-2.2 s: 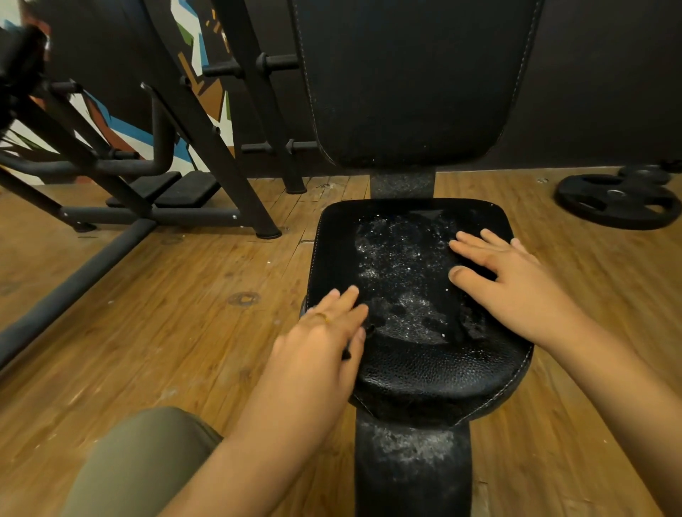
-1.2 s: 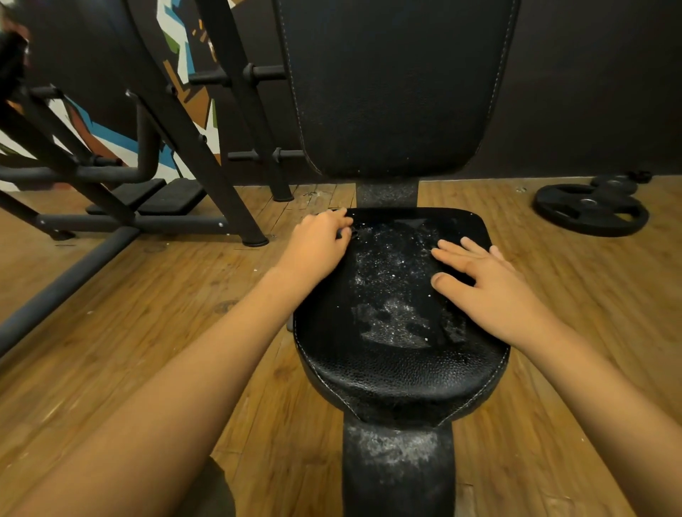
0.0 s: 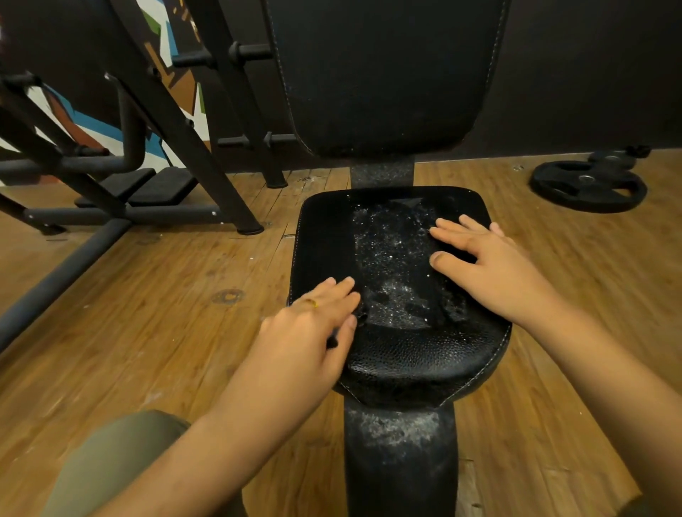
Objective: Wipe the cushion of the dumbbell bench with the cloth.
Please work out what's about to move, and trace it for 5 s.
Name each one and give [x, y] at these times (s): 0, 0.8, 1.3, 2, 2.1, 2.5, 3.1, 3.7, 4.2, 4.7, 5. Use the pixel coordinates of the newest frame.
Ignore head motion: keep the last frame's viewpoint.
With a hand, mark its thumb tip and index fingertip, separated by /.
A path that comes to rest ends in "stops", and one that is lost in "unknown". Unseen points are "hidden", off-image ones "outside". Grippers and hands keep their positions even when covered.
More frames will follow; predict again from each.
small blue-grey cloth: [332, 340] [344, 238] [353, 230] [477, 361] [471, 361] [370, 326] [433, 324] [444, 311] [471, 292] [472, 276] [463, 213]
left hand: [353, 315]/[364, 293] [352, 230]/[357, 213] [358, 223]/[362, 206] [472, 340]/[485, 328] [474, 339]/[492, 323] [389, 317]/[406, 290] [359, 265]/[353, 229] [340, 265]/[332, 236] [338, 265]/[332, 241] [339, 262]/[334, 231] [341, 260]/[334, 227]
right hand: [432, 251]/[428, 222] [433, 251]/[429, 222] [432, 251]/[428, 222] [433, 252]/[427, 222] [433, 252]/[427, 222] [435, 252]/[432, 223] [470, 252]/[449, 235] [424, 311]/[423, 279] [445, 302]/[446, 272] [452, 279]/[454, 251] [457, 217]/[452, 210]

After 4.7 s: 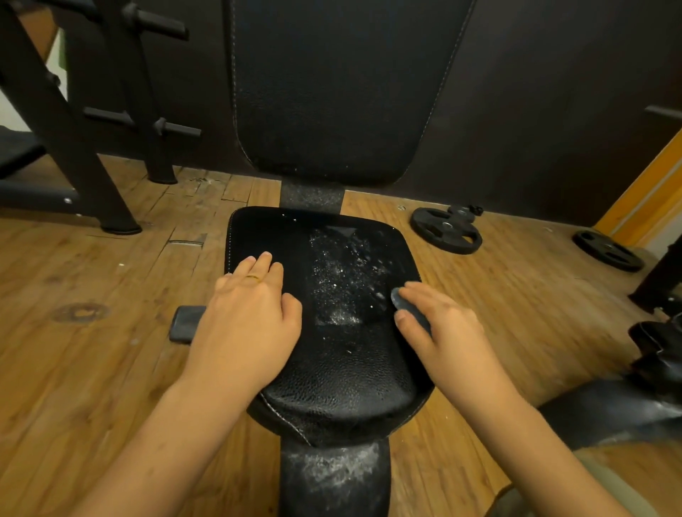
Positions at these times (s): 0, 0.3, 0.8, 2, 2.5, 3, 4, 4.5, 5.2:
small blue-grey cloth: [409, 308] [394, 248] [390, 226] [327, 222] [280, 215] [391, 255] [375, 250] [376, 263] [366, 304]
right hand: [396, 311]/[394, 284] [390, 252]/[384, 244] [384, 224]/[382, 227] [336, 229]/[318, 218] [291, 218]/[272, 206] [392, 261]/[377, 238] [377, 254]/[370, 247] [378, 269]/[371, 252] [371, 313]/[354, 291]

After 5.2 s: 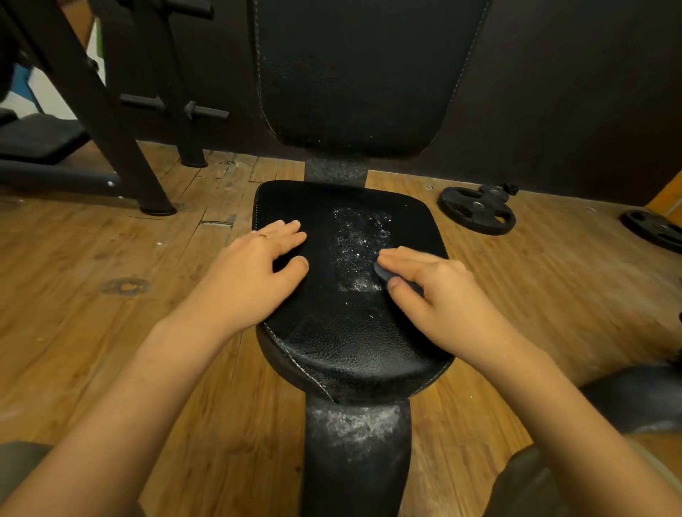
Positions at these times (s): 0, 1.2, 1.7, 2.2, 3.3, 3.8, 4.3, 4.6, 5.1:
small blue-grey cloth: [388, 274] [408, 261] [394, 223] [397, 273] [392, 234] [389, 213] [317, 206] [379, 211] [311, 215]
right hand: [393, 282]/[377, 261] [411, 267]/[401, 244] [395, 227]/[397, 239] [399, 281]/[386, 263] [395, 239]/[383, 218] [400, 220]/[380, 207] [330, 210]/[311, 197] [391, 218]/[371, 204] [323, 219]/[304, 202]

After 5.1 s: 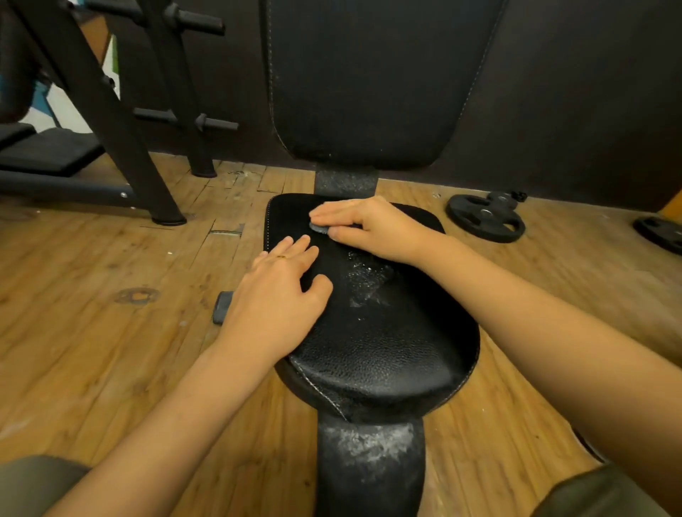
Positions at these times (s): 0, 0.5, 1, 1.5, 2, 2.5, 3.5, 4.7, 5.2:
small blue-grey cloth: [322, 228] [394, 247] [381, 226] [381, 284] [376, 282] [357, 233] [342, 261] [443, 220] [450, 237]
right hand: [333, 232]/[314, 216] [398, 255]/[386, 230] [383, 229]/[376, 240] [391, 293]/[372, 269] [389, 288]/[371, 279] [365, 240]/[358, 248] [351, 265]/[340, 268] [439, 216]/[440, 206] [451, 228]/[446, 220]

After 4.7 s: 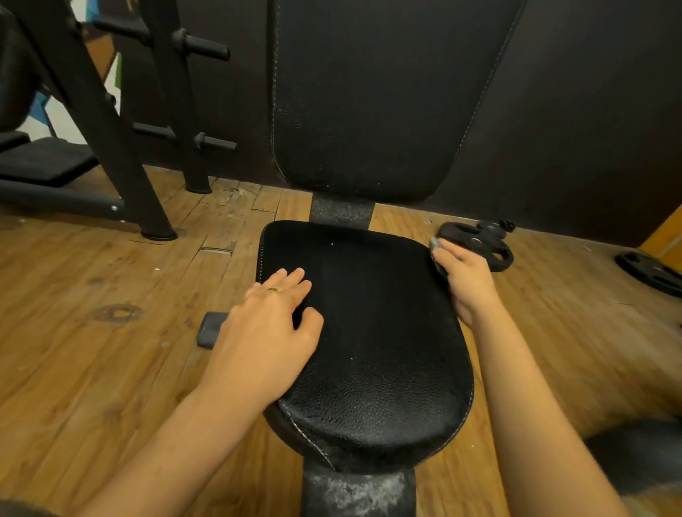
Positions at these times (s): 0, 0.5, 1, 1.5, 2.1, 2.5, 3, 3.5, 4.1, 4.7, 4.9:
small blue-grey cloth: [437, 254] [444, 271] [450, 288] [469, 343] [439, 447] [323, 449] [340, 455] [331, 451] [350, 469] [339, 363] [318, 281]
left hand: [311, 297]/[310, 262] [312, 300]/[310, 267] [311, 304]/[310, 270] [312, 303]/[310, 270] [315, 305]/[310, 272] [314, 303]/[310, 271] [312, 306]/[308, 273] [320, 452]/[287, 388] [422, 468]/[321, 385] [334, 345]/[318, 300] [316, 286]/[309, 261]
right hand: [433, 251]/[434, 239] [445, 263]/[439, 255] [448, 285]/[445, 270] [467, 342]/[465, 315] [419, 477]/[448, 420] [353, 482]/[312, 456] [369, 480]/[326, 459] [317, 509]/[323, 385] [367, 325]/[358, 293] [370, 332]/[357, 297] [371, 333]/[356, 299]

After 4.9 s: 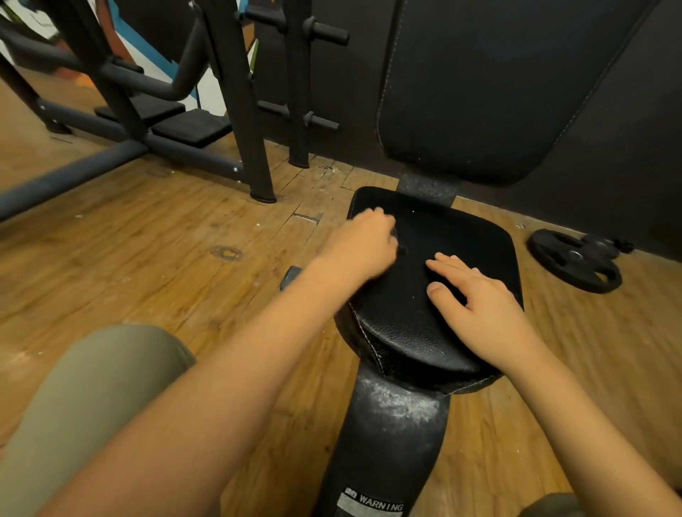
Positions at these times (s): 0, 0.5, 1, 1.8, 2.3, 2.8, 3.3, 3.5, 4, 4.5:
small blue-grey cloth: [395, 237] [330, 311] [332, 263] [354, 195] [344, 214] [351, 202] [244, 195] [117, 156] hidden hidden
left hand: [393, 238]/[390, 219] [335, 301]/[325, 271] [331, 260]/[331, 242] [356, 188]/[362, 182] [342, 209]/[343, 197] [363, 182]/[369, 184] [253, 171]/[270, 181] [130, 147]/[163, 154] unknown
right hand: [433, 282]/[426, 256] [431, 283]/[426, 256] [428, 281]/[422, 257] [407, 266]/[398, 239] [403, 263]/[396, 236] [408, 261]/[399, 234] [410, 257]/[400, 247] [417, 228]/[398, 237] outside unknown

